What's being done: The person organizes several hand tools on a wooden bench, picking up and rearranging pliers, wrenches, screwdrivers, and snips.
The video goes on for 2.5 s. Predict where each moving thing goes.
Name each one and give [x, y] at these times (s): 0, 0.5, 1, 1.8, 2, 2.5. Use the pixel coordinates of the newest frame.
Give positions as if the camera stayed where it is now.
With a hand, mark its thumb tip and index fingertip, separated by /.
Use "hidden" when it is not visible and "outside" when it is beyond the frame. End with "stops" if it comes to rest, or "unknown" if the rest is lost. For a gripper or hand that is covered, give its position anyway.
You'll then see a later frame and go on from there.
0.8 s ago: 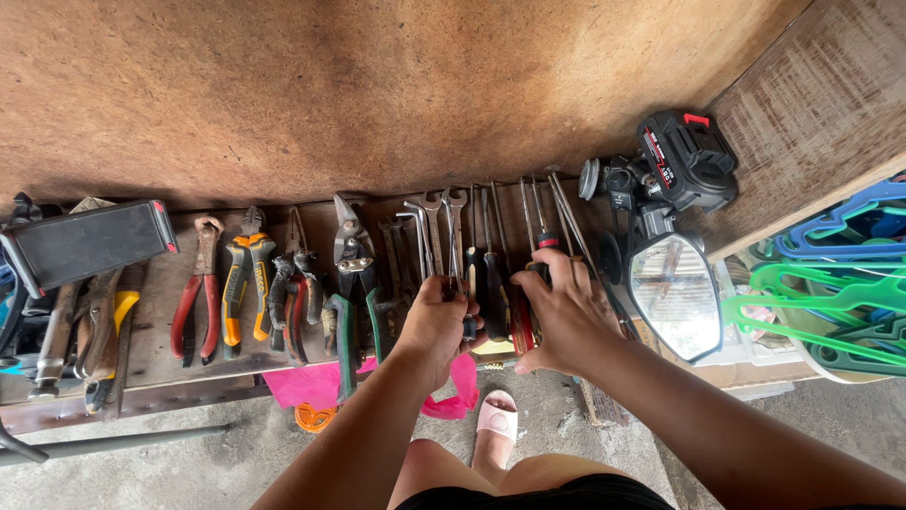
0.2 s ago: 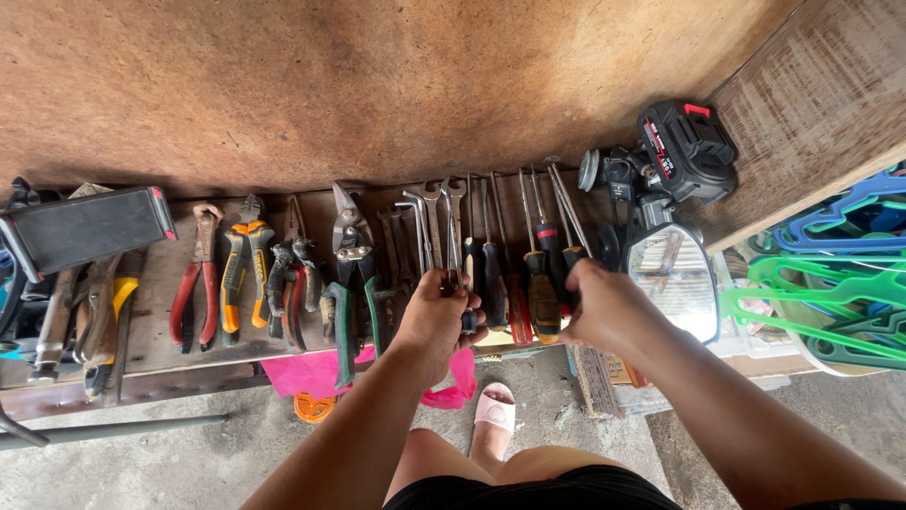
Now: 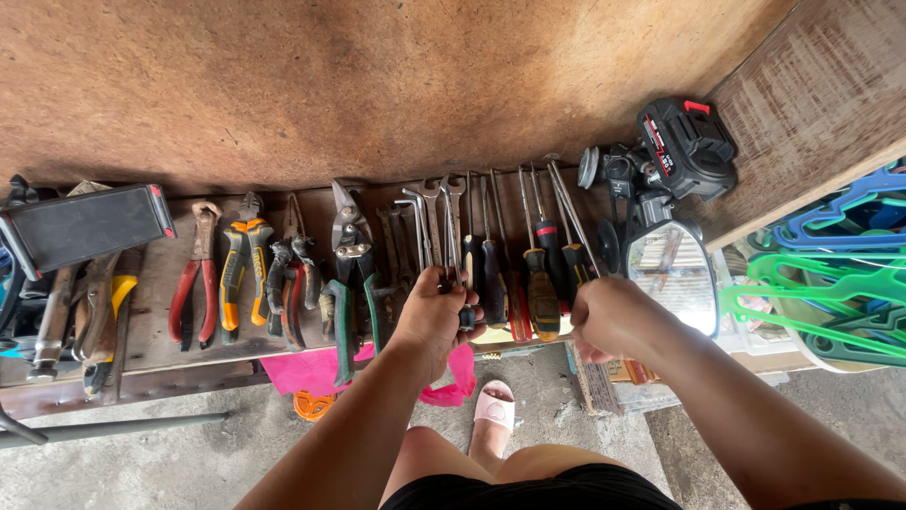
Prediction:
bunch of dark-handled screwdrivers: [459, 282] [465, 284] [468, 284] [472, 284] stops
left hand: [463, 287]/[467, 280] [472, 289]/[476, 285] [475, 292]/[478, 285] [481, 302]/[484, 291] [481, 304]/[483, 292] [486, 305]/[489, 295]
right hand: [581, 337]/[578, 331] [525, 332]/[519, 337] [538, 311]/[528, 327] [564, 296]/[567, 310] [565, 296]/[566, 311] [572, 293]/[570, 313]

